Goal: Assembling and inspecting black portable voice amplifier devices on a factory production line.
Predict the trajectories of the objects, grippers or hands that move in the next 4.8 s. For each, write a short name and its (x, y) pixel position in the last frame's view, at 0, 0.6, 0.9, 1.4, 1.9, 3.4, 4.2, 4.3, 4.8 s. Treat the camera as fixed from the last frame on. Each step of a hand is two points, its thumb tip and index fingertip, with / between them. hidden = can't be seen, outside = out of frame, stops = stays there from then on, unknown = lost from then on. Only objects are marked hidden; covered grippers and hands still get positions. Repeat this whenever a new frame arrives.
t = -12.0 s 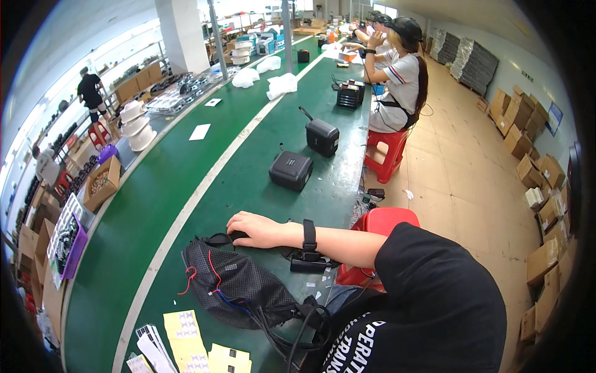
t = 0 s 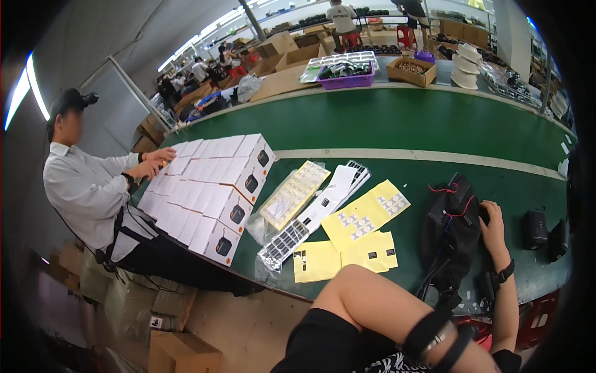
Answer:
right hand: (480, 219)/(483, 206) (485, 225)/(487, 207) (486, 228)/(487, 207) (490, 223)/(490, 207) (489, 225)/(491, 209) (482, 239)/(485, 214) unknown

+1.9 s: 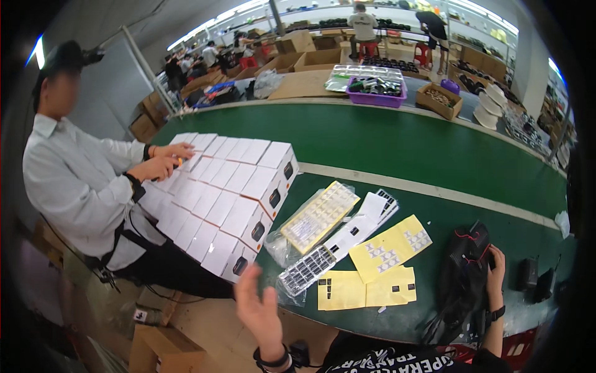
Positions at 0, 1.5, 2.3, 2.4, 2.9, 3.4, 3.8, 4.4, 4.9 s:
left hand: (267, 288)/(242, 270) (478, 365)/(484, 345) (477, 364)/(488, 339) (475, 364)/(487, 339) (477, 362)/(489, 332) (466, 333)/(461, 319) (471, 364)/(484, 332) (467, 365)/(482, 335) (462, 366)/(478, 337)
right hand: (488, 263)/(492, 249) (481, 275)/(487, 254) unknown

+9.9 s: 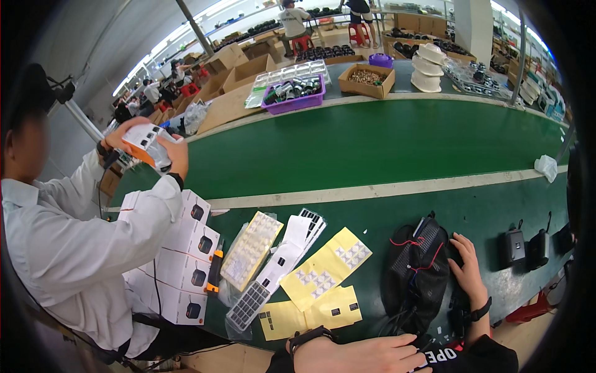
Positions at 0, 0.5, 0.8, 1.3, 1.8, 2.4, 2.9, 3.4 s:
black portable voice amplifier: hidden (242, 160) (242, 160) (242, 160) (242, 160) (242, 160) (242, 160) (312, 150)

